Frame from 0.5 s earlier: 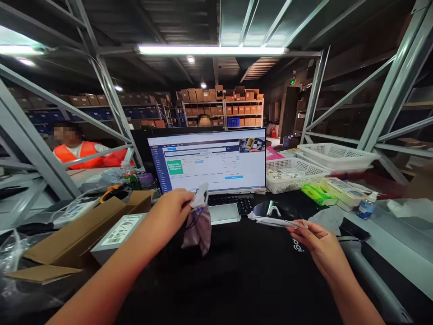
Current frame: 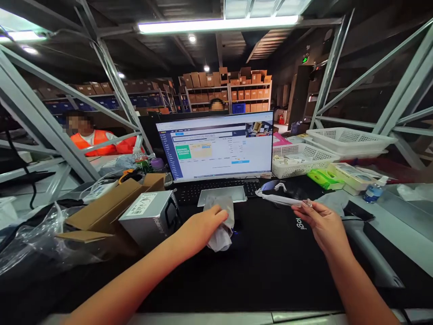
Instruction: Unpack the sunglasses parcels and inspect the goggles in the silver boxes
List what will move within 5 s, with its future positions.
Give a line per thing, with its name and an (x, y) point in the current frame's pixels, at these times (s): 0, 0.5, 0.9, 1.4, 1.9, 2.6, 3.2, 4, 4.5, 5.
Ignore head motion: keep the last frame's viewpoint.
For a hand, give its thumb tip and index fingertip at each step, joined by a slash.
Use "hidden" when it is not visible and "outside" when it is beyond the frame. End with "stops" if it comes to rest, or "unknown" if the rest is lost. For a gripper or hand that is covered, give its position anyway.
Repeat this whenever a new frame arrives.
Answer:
sunglasses with paper-wrapped arm: (281, 192) (271, 214) (257, 248) (236, 252) (229, 245) (220, 231) (210, 222) (207, 228) hidden hidden
grey drawstring pouch: (221, 224) (216, 223) (214, 220) (208, 214) (200, 213) (199, 213) (197, 205) (207, 205) (213, 210) (214, 219)
left hand: (216, 226)/(224, 228) (213, 245)/(217, 237) (212, 229)/(215, 238) (214, 220)/(224, 228) (211, 225)/(220, 224) (205, 227)/(212, 224) (196, 227)/(202, 219) (199, 225)/(206, 218) (207, 237)/(197, 214) (207, 246)/(209, 241)
right hand: (301, 203)/(300, 202) (295, 225)/(291, 223) (283, 259)/(278, 258) (250, 267)/(244, 262) (245, 260)/(235, 253) (232, 235)/(228, 236) (222, 239)/(213, 233) (217, 225)/(212, 225) (227, 221)/(224, 227) (227, 229)/(221, 236)

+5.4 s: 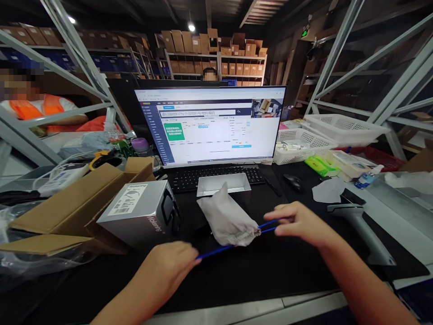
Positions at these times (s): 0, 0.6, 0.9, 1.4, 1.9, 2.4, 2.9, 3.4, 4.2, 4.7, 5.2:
grey drawstring pouch: (228, 219) (228, 212) (210, 207) (250, 183) (220, 235) (218, 240) (223, 235) (219, 230) hidden hidden hidden
black zippered glasses case: hidden hidden hidden (215, 242) (203, 246) (213, 251) (206, 249) (216, 243) (224, 231) (218, 232) (217, 257)
left hand: (200, 259)/(196, 269) (202, 234)/(206, 234) (201, 225)/(207, 225) (216, 268)/(216, 256) (212, 265)/(220, 260) (216, 267)/(209, 254) (212, 266)/(220, 250) (207, 255)/(212, 234) (208, 245)/(209, 230) (191, 244)/(199, 236) (239, 225)/(242, 224)
right hand: (268, 236)/(262, 225) (247, 191)/(250, 179) (216, 239)/(209, 195) (252, 186)/(247, 170) (236, 235)/(229, 235) (233, 246)/(210, 233) (236, 245)/(221, 230) (232, 256)/(216, 207) (242, 249)/(227, 212) (239, 243)/(225, 213) (231, 273)/(217, 236)

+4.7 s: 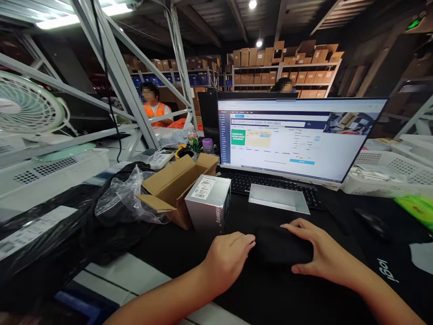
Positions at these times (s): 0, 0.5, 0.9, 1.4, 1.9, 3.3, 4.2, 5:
black zippered glasses case: (281, 247) (281, 274) (275, 261) (288, 253) (314, 284) (424, 277) (280, 245) (369, 236)
silver inner box tray: (279, 200) (279, 200) (279, 200) (279, 200) (279, 200) (294, 249) (281, 248) (357, 247)
silver box sleeve with goggles picture: (208, 203) (208, 203) (208, 203) (208, 203) (208, 203) (208, 203) (208, 203) (245, 193)
left hand: (248, 246)/(257, 242) (301, 248)/(303, 249) (281, 276)/(279, 233) (273, 273)/(272, 226) (285, 315)/(289, 242) (272, 258)/(272, 265) (252, 236)/(242, 222) (233, 186)/(216, 178)
right hand: (292, 268)/(279, 228) (283, 297)/(269, 248) (282, 246)/(271, 247) (335, 241)/(325, 247) (354, 249)/(339, 257) outside (336, 230)/(341, 228) (373, 266)/(400, 228)

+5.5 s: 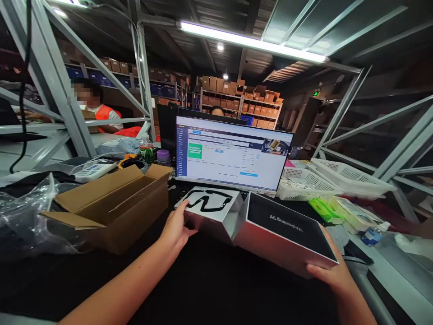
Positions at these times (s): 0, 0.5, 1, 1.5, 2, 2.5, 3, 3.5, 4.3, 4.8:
black zippered glasses case: (288, 226) (260, 235) hidden hidden hidden hidden hidden hidden hidden hidden
silver inner box tray: (284, 238) (259, 246) (260, 253) hidden hidden hidden hidden hidden hidden hidden
silver box sleeve with goggles picture: (211, 213) (204, 233) (224, 249) stops
left hand: (191, 199)/(188, 207) (186, 219)/(182, 222) (188, 238)/(192, 244) (199, 198)/(199, 194) (198, 203)/(197, 199) stops
right hand: (304, 259)/(309, 221) (266, 268)/(273, 224) (250, 275)/(256, 229) (287, 219)/(290, 211) (286, 220)/(286, 213) (289, 221)/(289, 214) (289, 221)/(289, 213) (289, 221)/(288, 215) (221, 207)/(220, 198) (207, 207)/(210, 198)

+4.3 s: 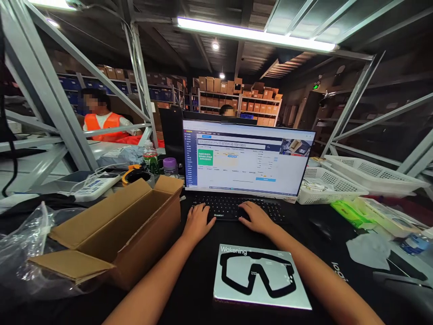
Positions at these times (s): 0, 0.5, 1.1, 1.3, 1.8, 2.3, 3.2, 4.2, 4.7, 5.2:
right hand: (240, 219)/(237, 207) (225, 219)/(226, 207) (223, 219)/(224, 208) (222, 216)/(224, 207) (225, 217)/(227, 206) (225, 217)/(226, 206) (225, 217)/(226, 207) (224, 212)/(221, 209) (220, 214)/(219, 211) (223, 208)/(221, 206)

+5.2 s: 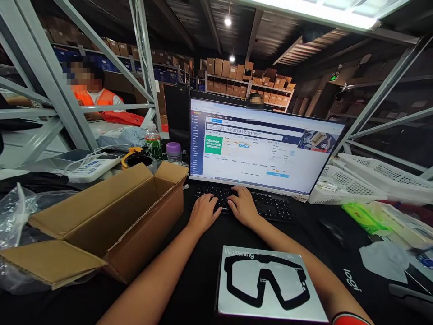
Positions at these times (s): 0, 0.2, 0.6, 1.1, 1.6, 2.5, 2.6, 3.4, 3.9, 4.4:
right hand: (229, 202)/(227, 200) (233, 206)/(227, 197) (241, 204)/(235, 193) (248, 206)/(236, 202) (233, 207)/(229, 202) (232, 203)/(229, 194) (232, 203)/(228, 193) (230, 202)/(226, 192) (239, 203)/(236, 195) (327, 225)/(329, 218)

